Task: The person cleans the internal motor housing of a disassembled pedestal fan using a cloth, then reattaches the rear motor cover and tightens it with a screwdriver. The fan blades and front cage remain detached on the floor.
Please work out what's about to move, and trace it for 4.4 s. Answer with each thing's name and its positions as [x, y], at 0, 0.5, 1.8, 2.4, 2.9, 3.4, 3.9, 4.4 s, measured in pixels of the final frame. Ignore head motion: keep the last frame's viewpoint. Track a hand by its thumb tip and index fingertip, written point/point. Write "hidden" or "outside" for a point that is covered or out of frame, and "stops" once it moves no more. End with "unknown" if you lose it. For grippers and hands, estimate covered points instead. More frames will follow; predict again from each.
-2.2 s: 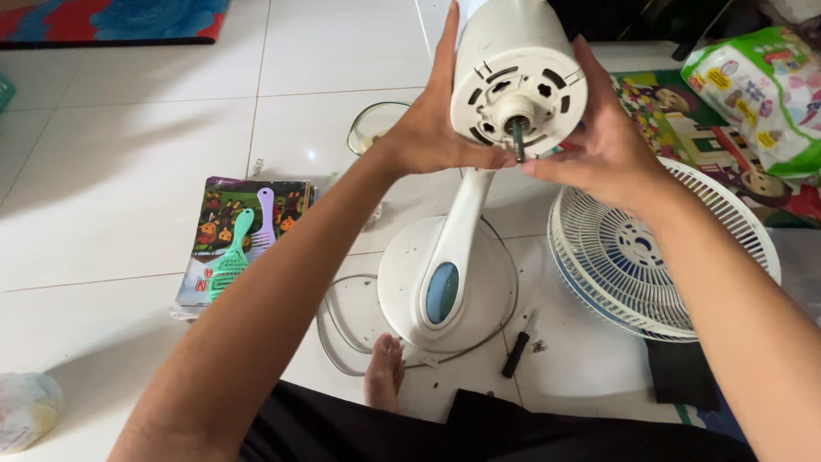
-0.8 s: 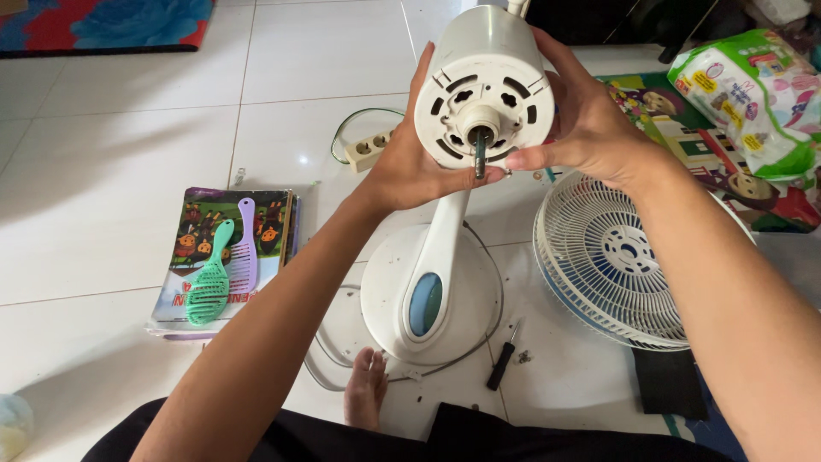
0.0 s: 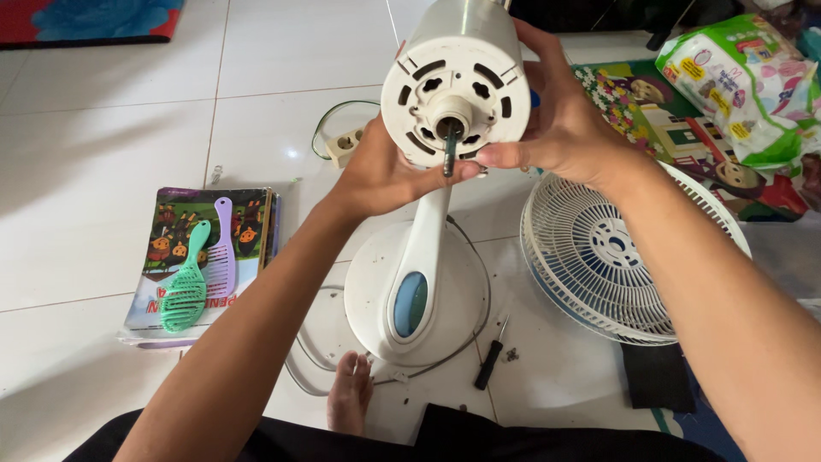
white pedestal fan body: [439, 173] [438, 172] [454, 186] [454, 188] [444, 192] [447, 189] [445, 179] [451, 186]
left hand: [470, 176]/[459, 116] [463, 171]/[456, 123] [529, 108]/outside [519, 81]/outside [516, 88]/outside [527, 86]/[505, 23] [378, 96]/outside [445, 166]/[410, 75]
right hand: [486, 164]/[510, 19] [473, 195]/[517, 19] [483, 172]/[495, 175] [472, 178]/[494, 176] [458, 188]/[486, 188] [485, 181]/[484, 170] [458, 200]/[534, 49] [444, 176]/[525, 42]

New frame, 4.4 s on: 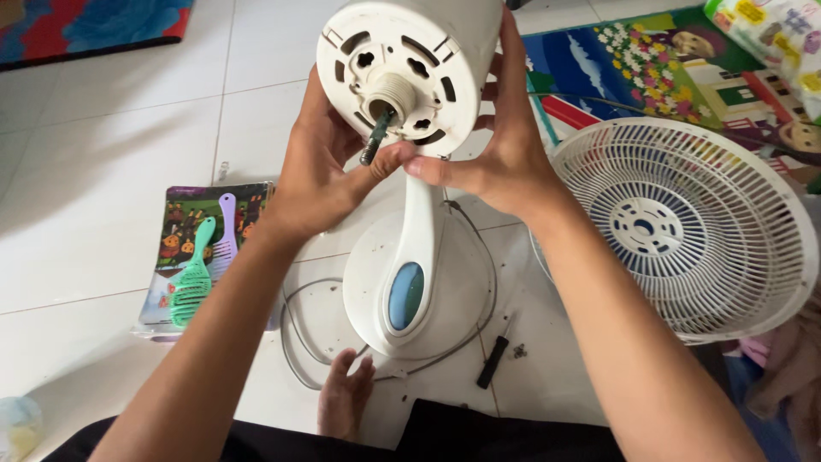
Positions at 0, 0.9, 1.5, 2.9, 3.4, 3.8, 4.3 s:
white pedestal fan body: [422, 180] [341, 152] [250, 222] [249, 197] [233, 208] [279, 202] [329, 183]
left hand: [410, 158]/[367, 57] [319, 124]/[304, 76] [282, 174]/[260, 129] [299, 174]/[255, 132] [286, 191]/[258, 153] [335, 217]/[306, 174] [404, 217]/[384, 189]
right hand: [414, 169]/[500, 7] [361, 120]/outside [298, 150]/[443, 38] [292, 140]/outside [284, 119]/outside [301, 117]/outside [338, 103]/outside

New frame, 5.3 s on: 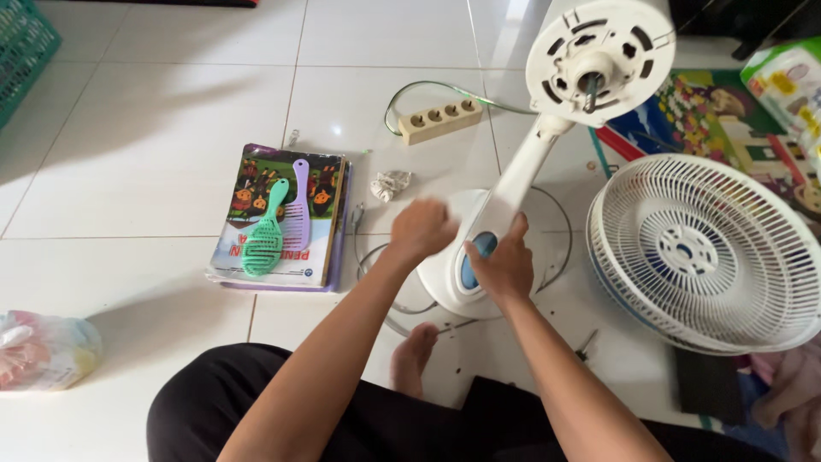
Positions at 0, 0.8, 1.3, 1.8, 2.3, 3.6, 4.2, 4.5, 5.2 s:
white pedestal fan body: [539, 144] [524, 154] [533, 149] [533, 149] [533, 149] [523, 144] [509, 165] [523, 158] [538, 166]
grey fan power cord: [404, 309] [379, 345] [398, 337] [392, 327] [392, 328] [376, 335] stops
left hand: [454, 225]/[444, 229] [379, 314]/[373, 307] [478, 344]/[476, 338] [504, 391]/[499, 380] [512, 332]/[508, 323] [522, 202]/[481, 176] [494, 234]/[466, 229] [505, 125]/[493, 23] [560, 65]/outside
right hand: [467, 247]/[518, 217] [474, 230]/[512, 224] [515, 288]/[526, 271] [493, 311]/[509, 270] [515, 316]/[532, 319] [511, 301]/[518, 312] [507, 280]/[517, 292] [622, 144]/[617, 136] [639, 61]/[641, 18]

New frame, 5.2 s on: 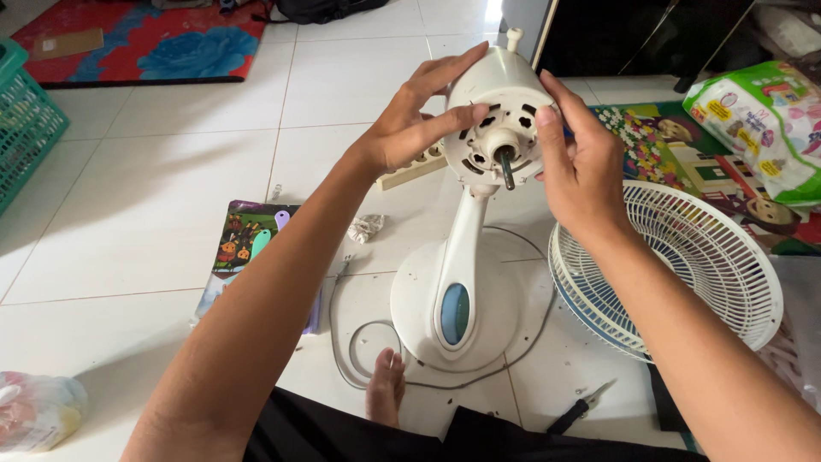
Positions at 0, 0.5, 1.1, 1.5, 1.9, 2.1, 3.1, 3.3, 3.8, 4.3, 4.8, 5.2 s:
black-handled screwdriver: [575, 411] [575, 411] [575, 411] [575, 411] [575, 411] [651, 398] [572, 369] [576, 365] [553, 384] [533, 410] [523, 399] [521, 383]
small metal screw: hidden hidden hidden hidden hidden hidden hidden hidden [563, 308] [518, 199] [500, 137] [504, 128]
left hand: [481, 119]/[483, 48] [485, 116]/[479, 52] [477, 116]/[464, 67] [457, 260]/[458, 272] [568, 375]/[559, 359] [598, 429]/[579, 396] [561, 389]/[540, 376] [571, 378]/[562, 339] [560, 310]/[556, 300] [513, 212]/[508, 197] [495, 150]/[496, 128] [500, 146]/[501, 125]
right hand: [540, 113]/[541, 77] [537, 120]/[544, 76] [543, 125]/[554, 86] [557, 270]/[569, 284] [598, 365]/[606, 361] [633, 390]/[624, 391] [588, 379]/[587, 376] [583, 373]/[586, 371] [573, 314]/[568, 318] [537, 396]/[535, 386] [527, 423]/[529, 390] [517, 389]/[529, 382]

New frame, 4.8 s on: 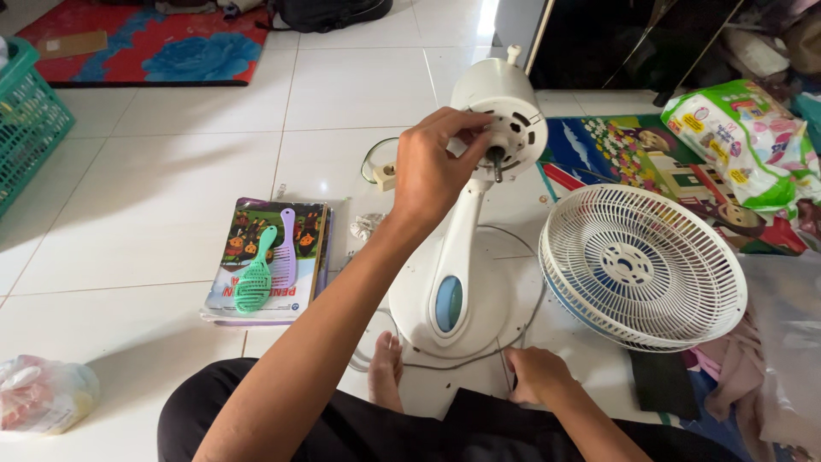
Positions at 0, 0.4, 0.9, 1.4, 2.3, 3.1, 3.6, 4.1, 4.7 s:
black-handled screwdriver: [511, 375] [508, 358] [540, 276] [562, 107] [433, 276] outside outside outside [374, 142]
small metal screw: [491, 126] [496, 117] [475, 114] [470, 118] hidden outside outside outside [377, 124]
left hand: [488, 135]/[489, 115] [492, 130]/[493, 112] [473, 123]/[473, 109] [460, 115]/[468, 105] [267, 232]/[285, 226] outside outside outside [356, 113]/[367, 118]
right hand: [514, 399]/[516, 369] [505, 367]/[516, 360] [530, 283]/[544, 256] [566, 114]/[555, 137] [413, 253]/[424, 259] outside outside outside [369, 142]/[381, 129]

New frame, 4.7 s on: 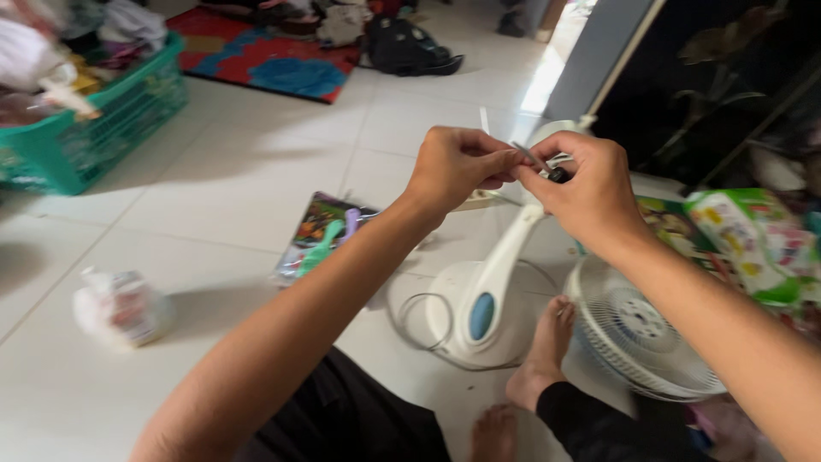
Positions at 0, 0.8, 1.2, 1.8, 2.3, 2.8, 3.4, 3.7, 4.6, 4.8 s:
white pedestal fan body: [520, 231] [545, 213] [535, 211] [542, 202] stops
black-handled screwdriver: [546, 169] [627, 168] [628, 170] [622, 172] [632, 165] [632, 165] [630, 161] [629, 157] [634, 147] [634, 148]
small metal screw: [518, 162] [593, 168] [592, 164] [597, 153] [598, 147] [597, 147] [594, 146] stops
left hand: [513, 152]/[513, 157] [549, 191]/[594, 121] [550, 211]/[596, 137] [570, 188]/[589, 117] stops
right hand: [519, 171]/[527, 165] [595, 175]/[603, 169] [595, 172]/[607, 164] [594, 159]/[602, 152] [596, 154]/[603, 148] stops

